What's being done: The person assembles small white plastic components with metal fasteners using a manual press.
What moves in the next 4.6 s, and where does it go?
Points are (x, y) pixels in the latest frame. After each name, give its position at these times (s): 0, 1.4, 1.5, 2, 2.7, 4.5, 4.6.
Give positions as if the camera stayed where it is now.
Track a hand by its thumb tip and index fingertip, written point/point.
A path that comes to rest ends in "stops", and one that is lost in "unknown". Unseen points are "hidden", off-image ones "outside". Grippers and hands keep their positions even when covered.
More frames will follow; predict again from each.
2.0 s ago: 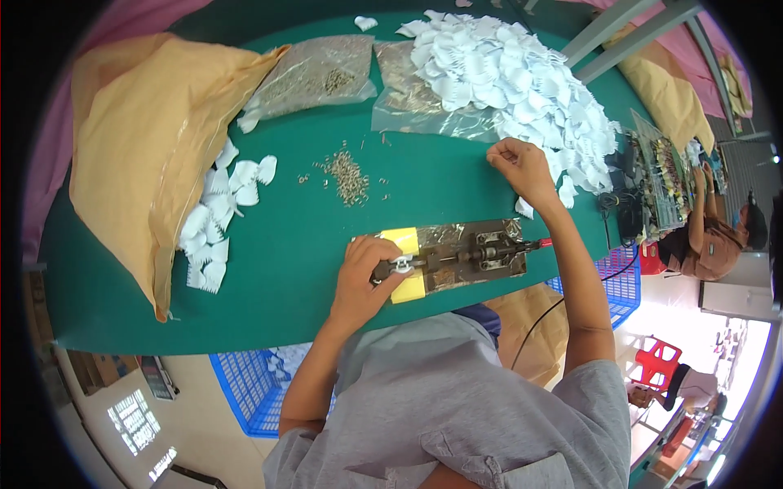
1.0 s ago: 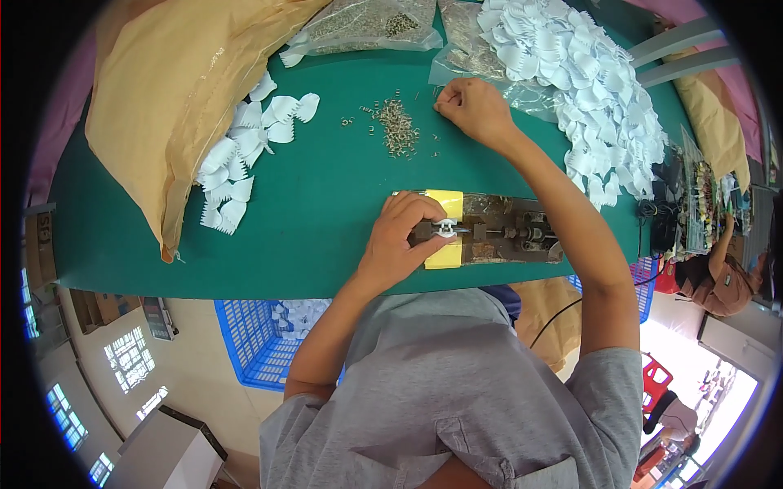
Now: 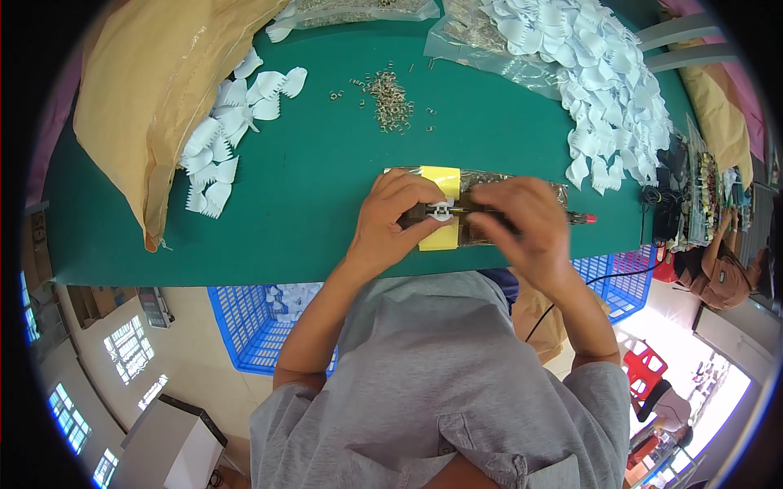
white plastic hair claw clip: (440, 211) (352, 271) (327, 281) hidden hidden hidden hidden
left hand: (442, 221)/(436, 202) (370, 276)/(350, 255) (341, 291)/(320, 269) (280, 112)/(266, 110) (427, 239)/(429, 202) (428, 235)/(440, 224) (428, 234)/(440, 223)
right hand: (488, 214)/(491, 197) (605, 199)/(591, 204) (605, 200)/(591, 205) (597, 196)/(583, 199) (465, 226)/(467, 213) (496, 156)/(486, 134) (492, 159)/(483, 137)

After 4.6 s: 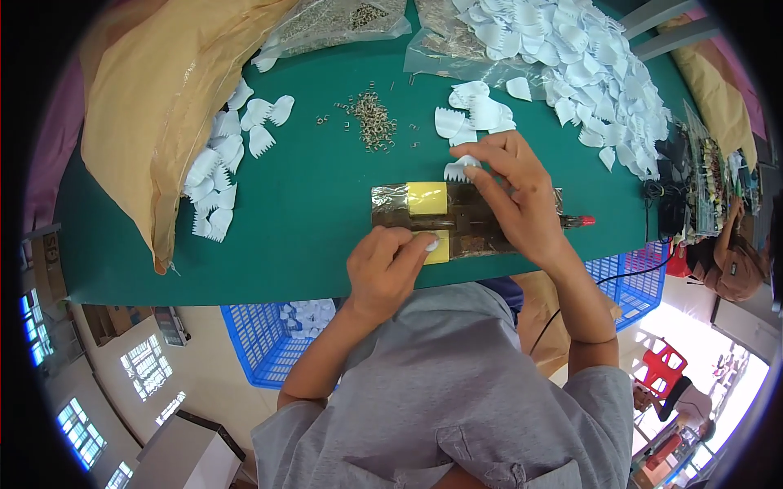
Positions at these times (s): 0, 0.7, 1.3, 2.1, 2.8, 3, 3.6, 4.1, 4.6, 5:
white toothed clip half: (433, 244) (428, 230) stops
white toothed clip half: (461, 170) (423, 217) stops
left hand: (420, 249)/(429, 237) (421, 236)/(403, 181) (426, 237)/(412, 177) (432, 237)/(425, 214) (433, 238)/(425, 216) (434, 238)/(425, 216) (427, 235)/(423, 212) (431, 239)/(424, 218) stops
right hand: (474, 170)/(462, 149) (442, 223)/(428, 214) (428, 149)/(424, 138) (445, 222)/(443, 216) (440, 228)/(447, 222) (438, 224)/(449, 216) (429, 221)/(441, 215) (448, 208)/(450, 203) (434, 227)/(442, 217) (454, 170)/(455, 168)

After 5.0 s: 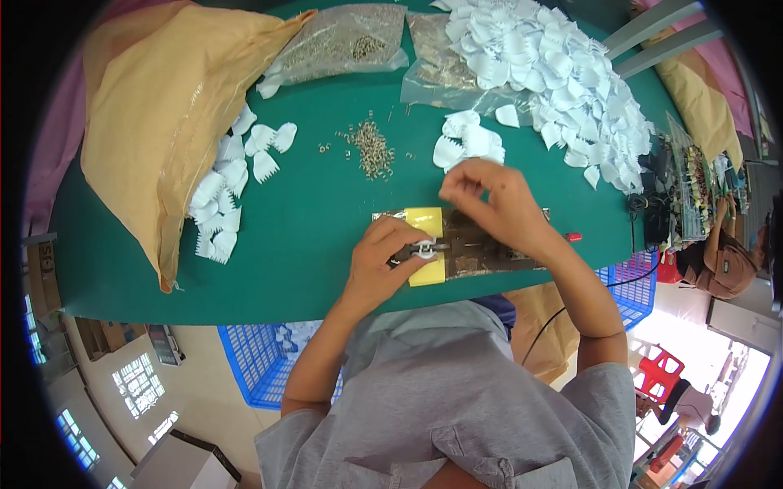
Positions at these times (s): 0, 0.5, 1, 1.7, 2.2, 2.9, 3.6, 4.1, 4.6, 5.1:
white toothed clip half: (285, 137) (285, 137) (285, 137) (285, 137) (285, 137) (285, 137) (285, 137) (285, 137) (353, 200) (438, 280)
left hand: (428, 259)/(425, 240) (428, 260)/(425, 241) (431, 259)/(426, 240) (433, 257)/(427, 241) (428, 256)/(428, 240) (428, 254)/(427, 241) (427, 252)/(425, 238) (303, 311)/(279, 272) (285, 126)/(278, 126) (426, 289)/(431, 283)
right hand: (449, 196)/(450, 193) (417, 114)/(416, 107) (455, 219)/(448, 210) (448, 250)/(447, 240) (579, 238)/(576, 226) (594, 222)/(583, 233) (629, 204)/(603, 216) (608, 205)/(604, 215) (601, 192)/(594, 188) (472, 148)/(480, 123)

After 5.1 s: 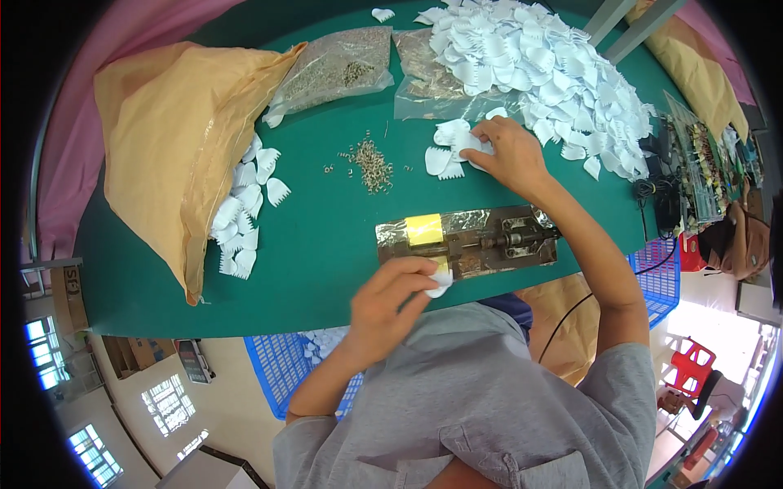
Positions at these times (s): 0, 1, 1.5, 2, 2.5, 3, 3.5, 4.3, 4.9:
white toothed clip half: (439, 282) (432, 266) (428, 258) stops
white toothed clip half: (475, 147) (443, 215) (427, 244) (423, 238) (428, 246) (432, 247) (433, 246) (429, 251) (434, 246)
left hand: (429, 292)/(432, 286) (426, 268)/(430, 255) (421, 263)/(415, 216) (425, 266)/(412, 213) (424, 264)/(406, 209) (424, 265)/(424, 232) (429, 265)/(426, 239) stops
right hand: (470, 154)/(475, 129) (447, 218)/(438, 209) (438, 252)/(429, 235) (438, 251)/(435, 239) (443, 233)/(438, 231) (418, 170)/(418, 160) (422, 171)/(419, 165) (437, 252)/(436, 247) (437, 253)/(436, 235)

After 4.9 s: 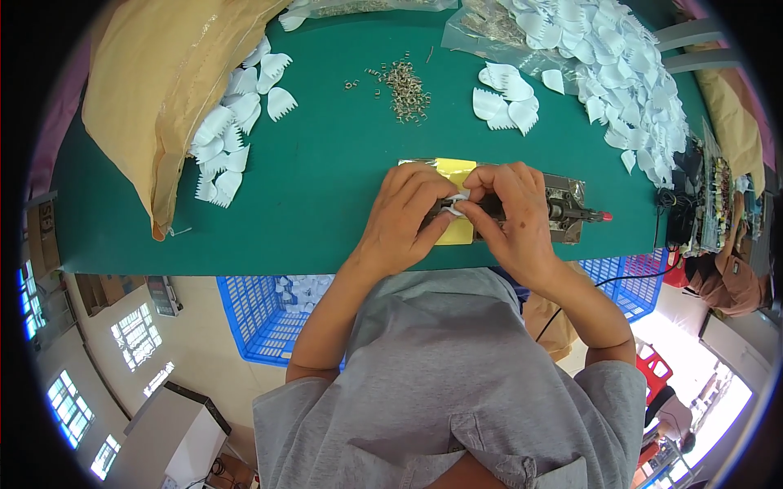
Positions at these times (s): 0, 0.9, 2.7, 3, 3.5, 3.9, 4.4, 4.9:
red-handled press lever: (601, 216) hidden (600, 216) (626, 225) (612, 220) (613, 218) (604, 217) hidden
white toothed clip half: (455, 210) (453, 212) (450, 207) (448, 206) (450, 205) (400, 272) hidden hidden
white toothed clip half: (458, 197) (454, 199) (451, 196) (449, 196) (450, 195) (398, 262) hidden hidden
white toothed clip half: (280, 103) (280, 103) (280, 103) (280, 103) (280, 103) (280, 103) (281, 102) (282, 60)
left hand: (449, 218)/(451, 194) (458, 218)/(449, 199) (453, 211)/(449, 196) (452, 210)/(447, 196) (453, 209)/(449, 194) (410, 272)/(394, 254) (295, 102)/(269, 100) (288, 72)/(275, 68)
right hand: (465, 206)/(471, 186) (430, 66)/(429, 61) (614, 223)/(614, 212) (665, 212)/(639, 209) (647, 196)/(623, 192) (636, 202)/(626, 202) (626, 207)/(615, 199) (536, 127)/(537, 106)

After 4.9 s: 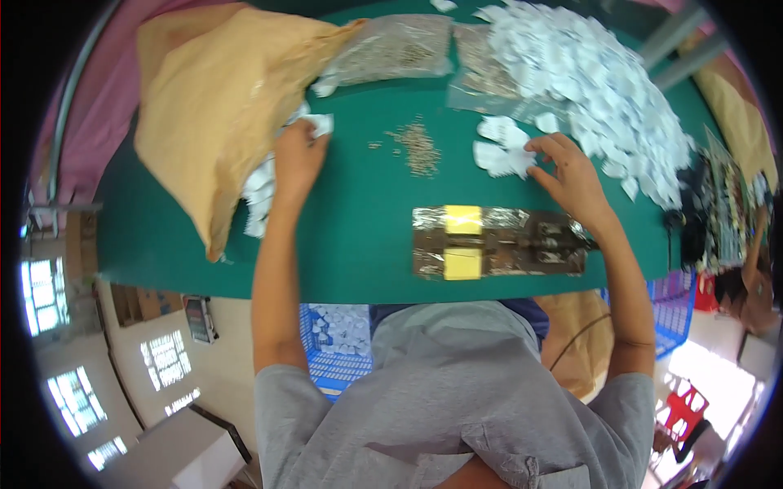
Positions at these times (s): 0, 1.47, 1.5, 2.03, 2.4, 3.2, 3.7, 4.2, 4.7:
white toothed clip half: (318, 125) (455, 267) (455, 268) (469, 272) (461, 263) (467, 253) (468, 250) (459, 246) (460, 249)
white toothed clip half: (522, 160) (501, 207) (499, 206) (457, 230) (456, 228) (456, 236) stops
left hand: (324, 135)/(313, 131) (446, 272)/(445, 265) (443, 273)/(441, 266) (461, 280)/(465, 268) (456, 273)/(458, 259) (457, 261)/(466, 247) (449, 258)/(463, 236) (449, 255)/(455, 206) (459, 254)/(452, 208)
right hand: (533, 171)/(532, 152) (510, 209)/(497, 190) (511, 210)/(498, 191) (476, 237)/(463, 223) (475, 238)/(464, 223) (472, 241)/(467, 232) (474, 243)/(470, 235) (484, 263)/(481, 252) (463, 170)/(457, 158)

